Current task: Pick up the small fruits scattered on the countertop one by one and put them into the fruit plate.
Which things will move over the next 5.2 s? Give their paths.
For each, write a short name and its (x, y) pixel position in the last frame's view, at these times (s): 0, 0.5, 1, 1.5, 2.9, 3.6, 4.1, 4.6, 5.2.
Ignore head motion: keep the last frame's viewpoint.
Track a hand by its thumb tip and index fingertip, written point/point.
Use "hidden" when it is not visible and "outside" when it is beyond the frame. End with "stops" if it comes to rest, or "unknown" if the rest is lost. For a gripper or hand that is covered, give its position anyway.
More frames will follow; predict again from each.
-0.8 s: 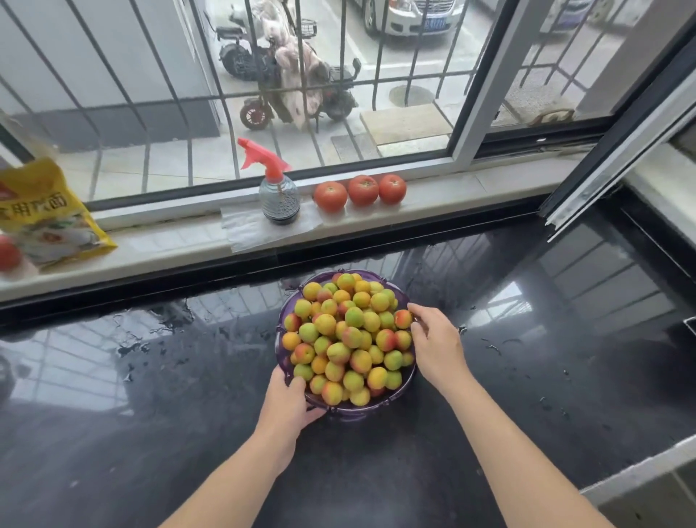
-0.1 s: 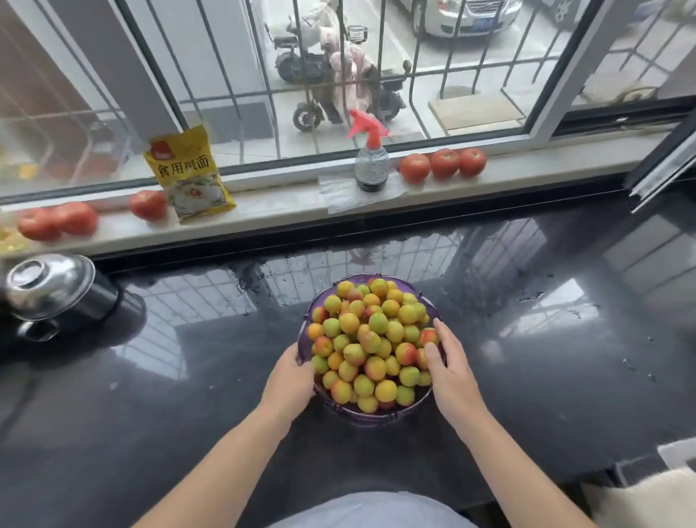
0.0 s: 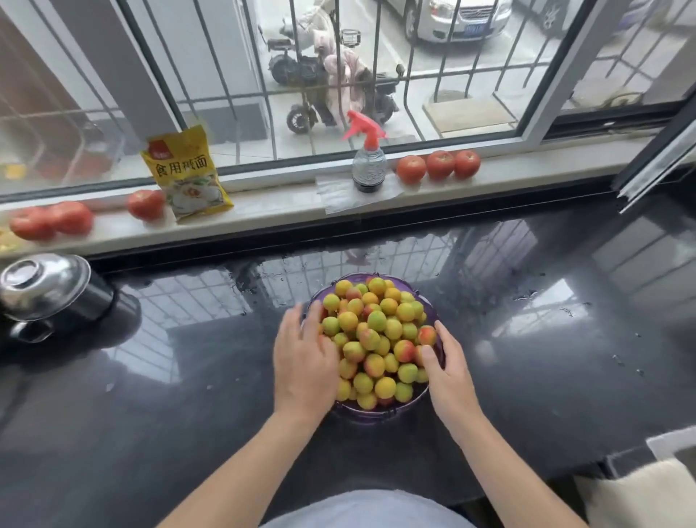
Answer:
left hand: (323, 334)/(318, 304) (349, 347)/(346, 318) (334, 335)/(327, 307) (333, 308)/(329, 289) (305, 342)/(300, 326) (330, 375)/(321, 364) (347, 357)/(341, 337) (319, 346)/(304, 316) (382, 341)/(371, 303)
right hand: (424, 347)/(434, 322) (425, 349)/(437, 324) (410, 351)/(414, 321) (409, 309)/(409, 299) (431, 325)/(426, 317) (430, 346)/(426, 333) (434, 353)/(430, 336) (436, 357)/(432, 337) (383, 333)/(391, 297)

